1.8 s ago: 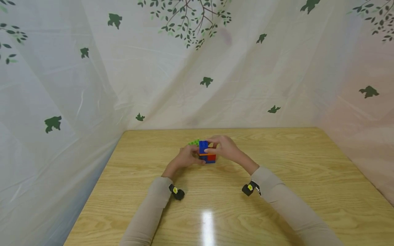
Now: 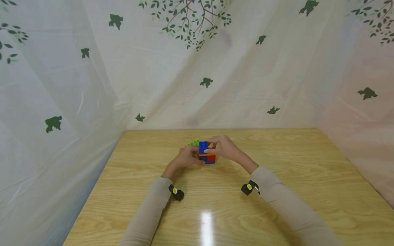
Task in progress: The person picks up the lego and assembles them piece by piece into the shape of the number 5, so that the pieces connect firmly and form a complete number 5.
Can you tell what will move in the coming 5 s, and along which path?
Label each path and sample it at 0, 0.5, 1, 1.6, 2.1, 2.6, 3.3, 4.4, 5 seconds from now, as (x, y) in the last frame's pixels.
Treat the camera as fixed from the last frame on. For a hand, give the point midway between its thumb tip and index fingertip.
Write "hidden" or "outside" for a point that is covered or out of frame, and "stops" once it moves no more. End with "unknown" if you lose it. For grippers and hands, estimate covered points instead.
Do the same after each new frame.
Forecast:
left hand: (205, 159) (205, 159) (205, 159) (208, 158) (208, 158) (209, 158) (208, 158) (190, 140) (191, 144)

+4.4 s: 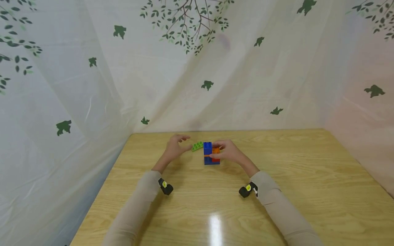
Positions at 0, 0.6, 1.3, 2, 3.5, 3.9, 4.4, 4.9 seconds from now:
lime green flat lego plate: (198, 146) (197, 146) (197, 146) (197, 146) (206, 134) (209, 138) (212, 140) (212, 141)
left hand: (192, 142) (194, 146) (195, 148) (195, 148) (203, 137) (207, 140) stops

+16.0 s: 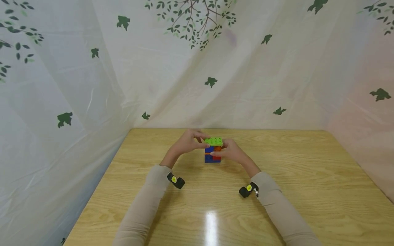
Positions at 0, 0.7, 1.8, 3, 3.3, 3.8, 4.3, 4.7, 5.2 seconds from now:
left hand: (211, 142) (211, 143) (211, 143) (211, 143) (209, 143) (208, 147) stops
right hand: (211, 149) (212, 149) (212, 150) (211, 149) (211, 149) (212, 151) (219, 155) stops

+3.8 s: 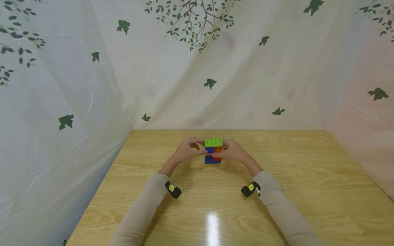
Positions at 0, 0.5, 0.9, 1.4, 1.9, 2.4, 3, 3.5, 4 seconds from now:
lime green flat lego plate: (214, 143) (213, 142) (213, 142) (214, 142) (215, 140) (214, 138) (214, 136) (213, 133) (213, 132)
right hand: (212, 151) (219, 156) stops

